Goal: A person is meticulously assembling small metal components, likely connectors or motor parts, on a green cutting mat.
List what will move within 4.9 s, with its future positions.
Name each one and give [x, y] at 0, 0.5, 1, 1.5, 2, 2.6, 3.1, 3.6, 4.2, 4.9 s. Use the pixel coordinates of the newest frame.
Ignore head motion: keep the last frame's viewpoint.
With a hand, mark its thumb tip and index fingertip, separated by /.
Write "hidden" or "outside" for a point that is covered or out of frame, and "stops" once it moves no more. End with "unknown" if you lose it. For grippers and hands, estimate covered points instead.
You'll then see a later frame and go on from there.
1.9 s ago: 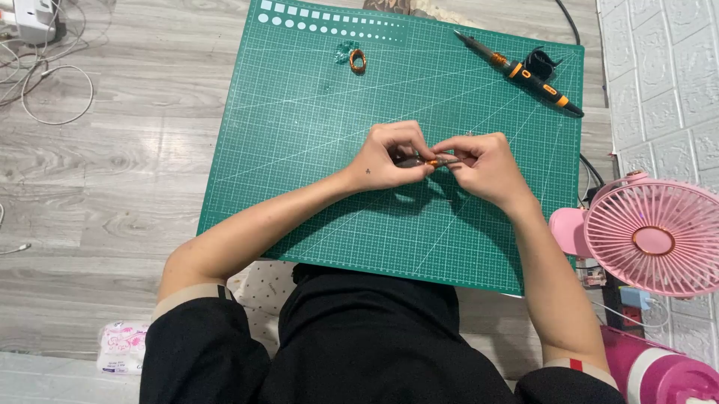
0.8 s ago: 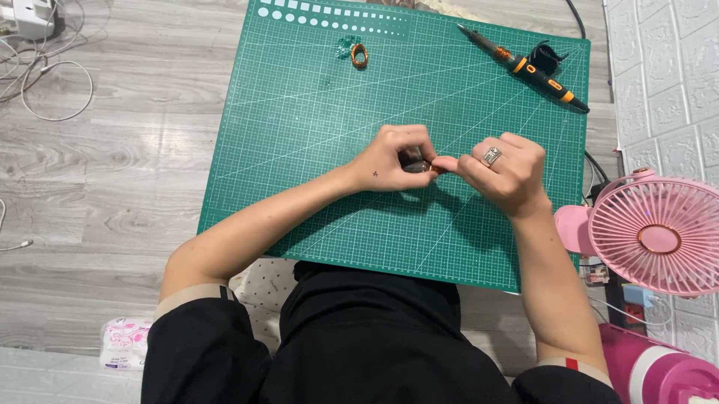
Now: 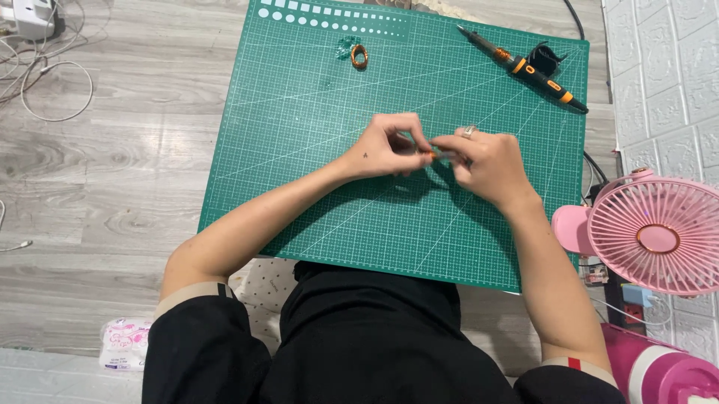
small dark tool with orange collar and metal tip: [430, 156] [427, 170] [426, 170] [422, 157] [426, 144] [426, 173] [426, 171] [426, 163] [425, 158] [426, 138]
left hand: [428, 158]/[429, 151] [429, 178]/[435, 153] [429, 178]/[433, 159] [433, 164]/[431, 157] [430, 150]/[429, 142] [429, 181]/[426, 171] [430, 181]/[428, 167] [433, 169]/[430, 159] [431, 164]/[430, 156] [424, 141]/[427, 134]
right hand: [448, 145]/[438, 146] [438, 147]/[452, 148] [444, 146]/[454, 149] [446, 142]/[458, 153] [448, 136]/[453, 143] [443, 147]/[445, 146] [446, 137]/[453, 142] [445, 142]/[454, 149] [444, 142]/[453, 149] [445, 142]/[441, 152]

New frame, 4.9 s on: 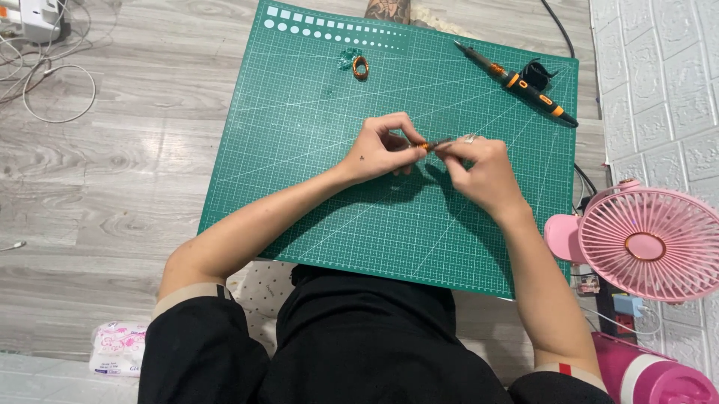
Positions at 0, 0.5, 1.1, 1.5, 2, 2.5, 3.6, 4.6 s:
small dark tool with orange collar and metal tip: [424, 147] [425, 185] [425, 184] [425, 182] [423, 166] [415, 125] [427, 184] [424, 149]
left hand: [422, 150]/[425, 143] [425, 189]/[427, 182] [430, 196]/[423, 165] [431, 188]/[427, 173] [432, 171]/[427, 164] [415, 131]/[412, 125] [428, 193]/[429, 166] [426, 150]/[423, 145]
right hand: [442, 151]/[438, 160] [435, 154]/[472, 165] [434, 154]/[481, 175] [435, 156]/[483, 175] [442, 147]/[488, 175] [445, 158]/[460, 177] [435, 155]/[460, 162] [435, 158]/[444, 163]

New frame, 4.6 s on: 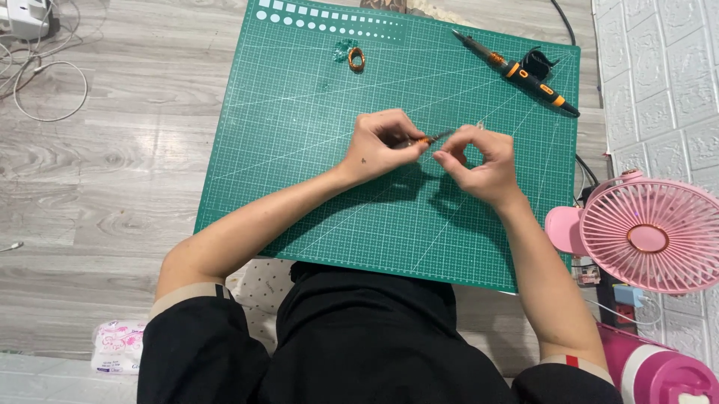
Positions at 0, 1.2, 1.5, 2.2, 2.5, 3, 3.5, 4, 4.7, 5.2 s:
small dark tool with orange collar and metal tip: [422, 141] [423, 120] [421, 123] [431, 130] [422, 129] [428, 133] [427, 149] [421, 139] [423, 137] [417, 144]
left hand: [424, 143]/[422, 138] [423, 121]/[430, 113] [422, 123]/[432, 119] [426, 129]/[439, 132] [431, 131]/[431, 128] [431, 130]/[437, 137] [427, 133]/[456, 131] [440, 141]/[451, 132] [430, 129]/[449, 124] [430, 136]/[453, 137]
right hand: [434, 151]/[444, 156] [450, 134]/[432, 130] [451, 138]/[438, 132] [444, 133]/[445, 120] [441, 135]/[440, 124] [437, 141]/[441, 127] [438, 141]/[445, 131] [435, 142]/[442, 134] stops

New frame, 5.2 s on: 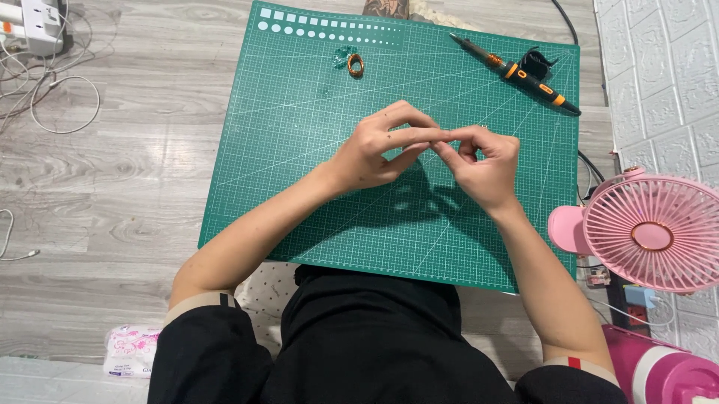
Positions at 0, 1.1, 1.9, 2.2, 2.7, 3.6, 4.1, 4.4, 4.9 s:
left hand: [427, 138]/[449, 138] [433, 143]/[447, 139] [430, 140]/[437, 140] [429, 141]/[441, 136] [428, 140]/[442, 127] [429, 148]/[439, 131] [427, 141]/[443, 129] [430, 144]/[450, 130] [428, 138]/[438, 122]

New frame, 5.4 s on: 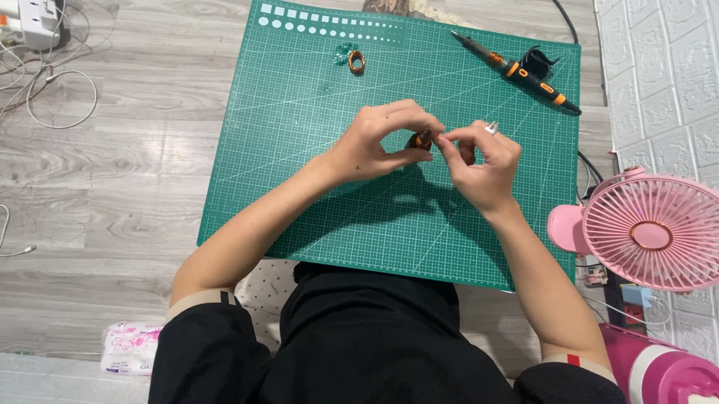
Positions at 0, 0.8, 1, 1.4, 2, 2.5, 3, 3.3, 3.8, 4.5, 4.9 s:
right hand: [440, 134]/[442, 140] [433, 140]/[443, 145] [430, 141]/[440, 147] [436, 140]/[441, 146] [429, 147]/[440, 148] [437, 136]/[442, 139] [434, 143]/[446, 144] [437, 137]/[442, 140] stops

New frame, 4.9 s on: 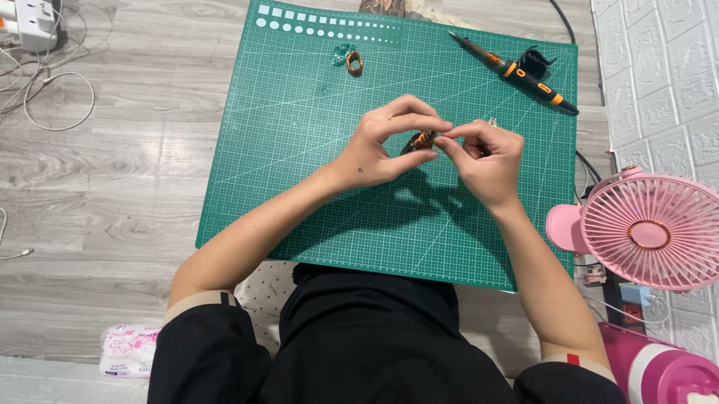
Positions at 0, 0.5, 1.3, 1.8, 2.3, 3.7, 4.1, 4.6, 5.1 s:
left hand: [436, 149]/[449, 130] [428, 139]/[442, 125] [432, 147]/[453, 142] [434, 138]/[442, 133] [424, 129]/[444, 118] [435, 141]/[443, 130] [430, 130]/[442, 122] [427, 131]/[446, 133] [436, 146]/[442, 144]
right hand: [437, 137]/[445, 136] [437, 135]/[445, 140] [425, 146]/[441, 158] [425, 144]/[433, 153] [434, 138]/[439, 143] [437, 136]/[442, 140] [433, 140]/[437, 143] [440, 138]/[448, 143] [430, 147]/[441, 147]

